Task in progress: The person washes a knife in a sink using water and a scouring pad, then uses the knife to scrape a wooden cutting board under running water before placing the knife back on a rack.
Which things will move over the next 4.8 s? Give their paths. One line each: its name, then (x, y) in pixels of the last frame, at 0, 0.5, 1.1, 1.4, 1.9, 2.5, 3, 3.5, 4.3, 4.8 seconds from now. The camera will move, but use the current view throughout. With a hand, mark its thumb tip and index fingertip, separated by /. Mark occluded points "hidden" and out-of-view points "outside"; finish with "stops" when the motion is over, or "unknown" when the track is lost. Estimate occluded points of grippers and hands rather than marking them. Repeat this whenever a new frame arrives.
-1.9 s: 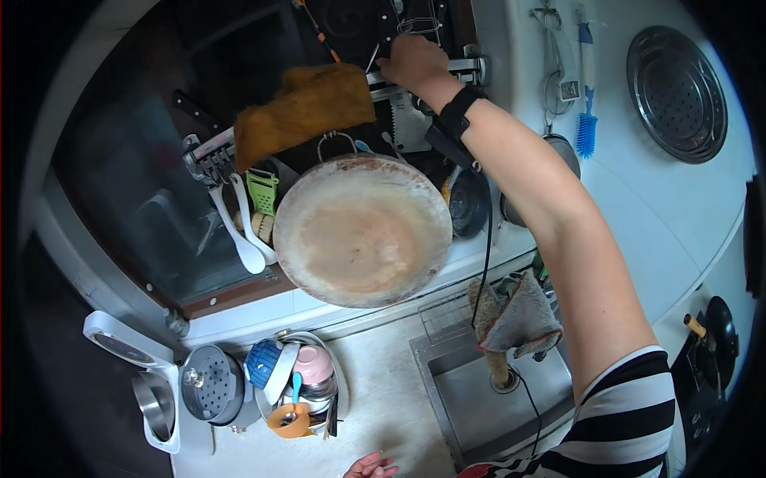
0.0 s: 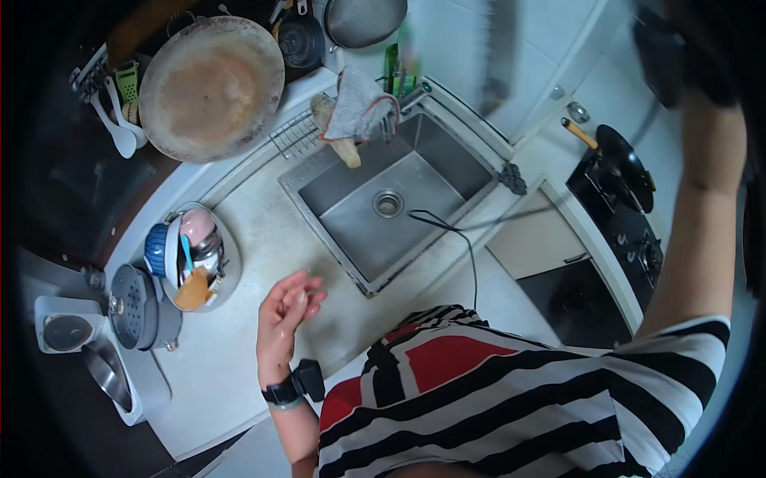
black-handled cleaver: (503, 54) (501, 184) (439, 165) (414, 177) (384, 178) (388, 177) (394, 176) (392, 167) (398, 179) (400, 172)
steel wool scouring pad: (512, 179) (512, 179) (512, 179) (512, 179) (512, 179) (512, 179) (512, 179) (506, 173) (386, 174) (388, 160)
left hand: (303, 294)/(306, 275) (375, 232)/(393, 231) (421, 162)/(441, 169) (411, 185)/(419, 185) (379, 180)/(375, 183) (380, 180)/(384, 184) (397, 175)/(395, 175) (392, 173)/(389, 175) (399, 176)/(398, 174) (402, 179)/(402, 176)

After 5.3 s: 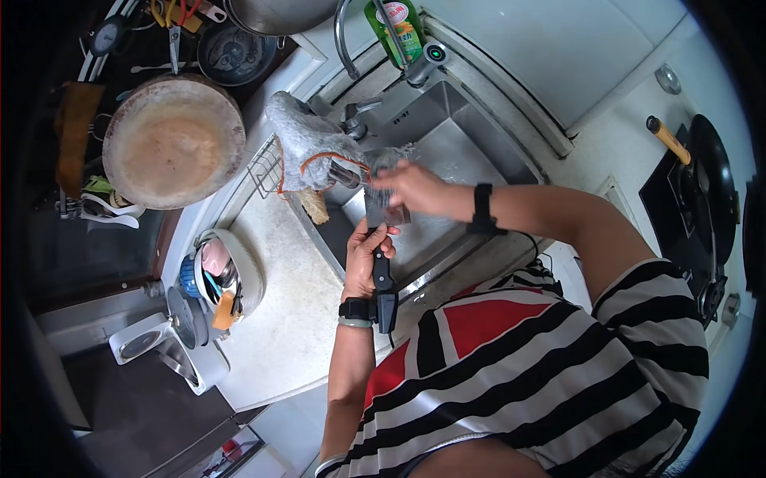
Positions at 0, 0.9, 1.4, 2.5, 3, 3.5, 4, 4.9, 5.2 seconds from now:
black-handled cleaver: (384, 210) (387, 205) (385, 194) (386, 196) (386, 170) (375, 185) (386, 182) (383, 194) (385, 193)
steel wool scouring pad: (385, 173) (387, 161) (423, 135) (388, 160) (377, 197) (436, 135) (446, 148) (398, 153) (394, 153)
left hand: (385, 226)/(387, 218) (384, 223)/(387, 217) (399, 229)/(386, 199) (389, 242)/(396, 213) (382, 242)/(389, 211) (380, 224)/(376, 205) (380, 201)/(382, 196) (377, 222)/(378, 206) (378, 222)/(378, 205)
right hand: (395, 200)/(378, 183) (393, 168)/(379, 149) (413, 134)/(412, 117) (388, 164)/(381, 150) (383, 198)/(370, 181) (425, 135)/(434, 114) (432, 142)/(438, 135) (402, 171)/(397, 155) (402, 158)/(398, 144)

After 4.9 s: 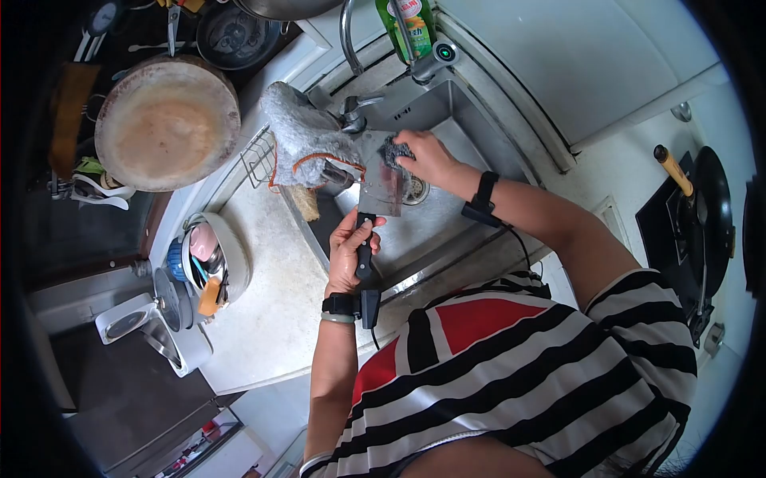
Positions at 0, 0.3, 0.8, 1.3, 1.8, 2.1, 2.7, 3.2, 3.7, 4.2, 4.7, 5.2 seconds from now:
black-handled cleaver: (377, 195) (379, 194) (381, 201) (381, 184) (370, 187) (376, 186) (374, 186) (385, 190) (386, 203) (382, 194) (379, 172) (375, 181)
steel wool scouring pad: (396, 152) (392, 152) (381, 160) (382, 195) (395, 174) (409, 154) (432, 156) (414, 192) (421, 167) (415, 139) (419, 156) (419, 162)
left hand: (369, 223)/(371, 206) (370, 224)/(371, 206) (372, 226)/(374, 207) (371, 228)/(372, 208) (364, 221)/(365, 202) (370, 220)/(371, 201) (362, 223)/(365, 205) (375, 224)/(377, 207) (370, 239)/(373, 219) (367, 220)/(374, 219) (365, 181)/(376, 177) (383, 201)/(378, 185)
right hand: (399, 171)/(395, 155) (400, 158)/(397, 144) (389, 164)/(383, 152) (389, 198)/(386, 188) (406, 178)/(398, 168) (407, 158)/(406, 140) (424, 146)/(429, 141) (395, 187)/(398, 189) (402, 161)/(405, 160) (407, 143)/(412, 121) (415, 143)/(414, 139) (412, 161)/(412, 138)

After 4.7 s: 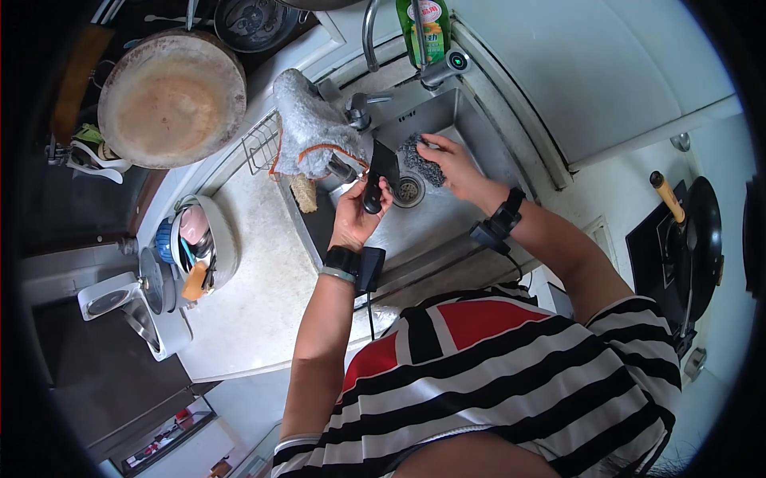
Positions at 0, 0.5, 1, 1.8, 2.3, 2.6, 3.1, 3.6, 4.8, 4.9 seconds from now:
black-handled cleaver: (381, 171) (376, 180) (378, 197) (350, 209) (365, 194) (372, 196) (376, 197) (378, 192) (275, 290) (250, 293)
steel wool scouring pad: (423, 159) (423, 165) (543, 191) (548, 200) stops
left hand: (366, 178)/(377, 175) (382, 200)/(377, 184) (389, 225)/(374, 202) (384, 250)/(357, 216) (385, 243)/(359, 212) (389, 245)/(367, 214) (389, 244)/(369, 215) (389, 239)/(371, 216) (198, 266)/(213, 263) (184, 261)/(194, 255)
right hand: (419, 146)/(418, 142) (414, 164)/(416, 141) (540, 202)/(546, 176) (356, 164)/(351, 166) (382, 111)/(392, 94) (392, 99)/(384, 103) (394, 93)/(385, 89) (386, 128)/(372, 101) (345, 250)/(347, 230) (311, 259)/(314, 239)

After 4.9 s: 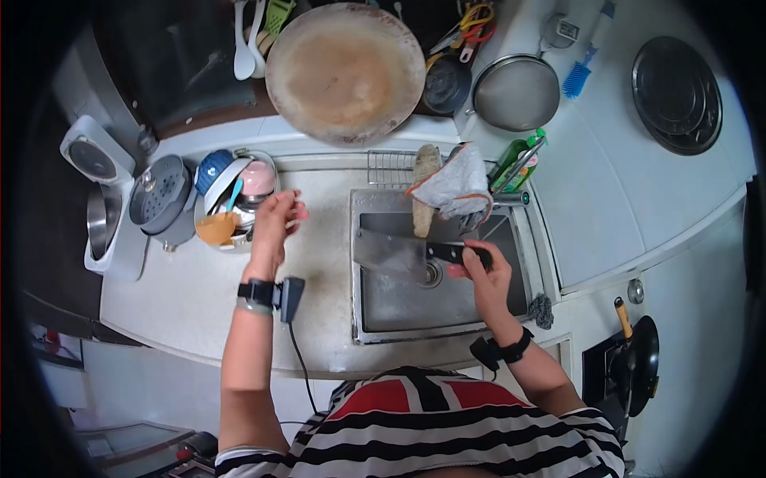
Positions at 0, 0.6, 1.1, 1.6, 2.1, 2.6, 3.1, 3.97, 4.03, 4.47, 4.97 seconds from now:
black-handled cleaver: (410, 252) (324, 265) (320, 281) stops
round wooden cutting board: (345, 75) (345, 75) (345, 75) (345, 72) (350, 74) (348, 74) (349, 73) (348, 69) (348, 67) (331, 92) (302, 197)
left hand: (289, 192)/(298, 196) (242, 226)/(250, 219) (250, 114)/(255, 109) (275, 68)/(256, 85) (287, 71)/(282, 73) (286, 67)/(288, 69) (286, 69)/(287, 73) (284, 62)/(284, 66) (283, 62)/(283, 67) (271, 70)/(275, 86) (169, 222)/(169, 200)
right hand: (467, 254)/(464, 246) (382, 270)/(374, 273) (369, 287)/(370, 284) (413, 208)/(404, 185) (404, 64)/(435, 80) (400, 61)/(434, 55) (391, 54)/(418, 51) (400, 48)/(414, 46) (400, 47)/(414, 46) (403, 56)/(403, 59) (399, 102)/(401, 102)

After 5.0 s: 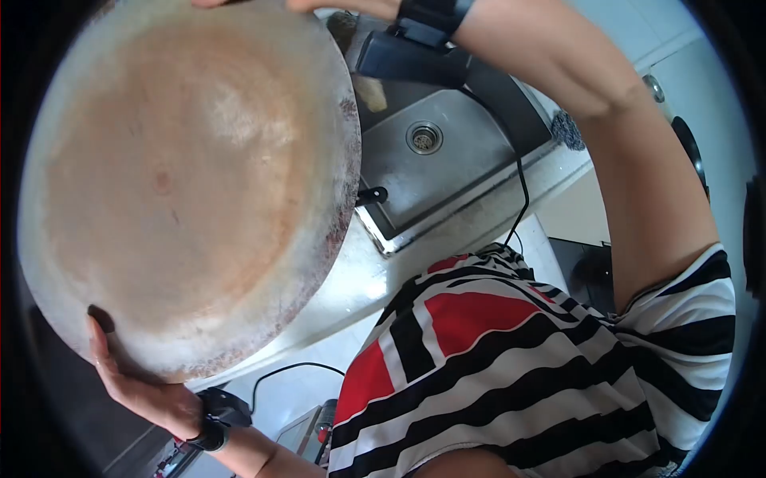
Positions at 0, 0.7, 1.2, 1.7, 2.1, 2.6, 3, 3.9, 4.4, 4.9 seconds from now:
round wooden cutting board: (189, 185) (441, 241) (504, 164) (444, 139) (443, 146) (437, 153) (428, 149) stops
long beige loofah: (357, 66) (357, 66) (357, 66) (357, 66) (357, 66) (357, 66) (357, 66) (358, 56) (304, 51) (300, 58)
left hand: (103, 347)/(97, 319) (408, 313)/(391, 265) (462, 162)/(445, 147) (438, 135)/(433, 133) (436, 160)/(432, 154) (425, 175)/(426, 173) (421, 184)/(417, 178) (373, 88)/(367, 77) (267, 72)/(273, 49) (266, 105)/(261, 102)
right hand: outside (413, 132)/(410, 134) (568, 213)/(531, 159) (496, 158)/(477, 138) (494, 171)/(472, 152) (478, 157)/(480, 134) (485, 142)/(484, 128) (486, 107)/(482, 98) (497, 94)/(491, 84) (451, 35)/(449, 38)

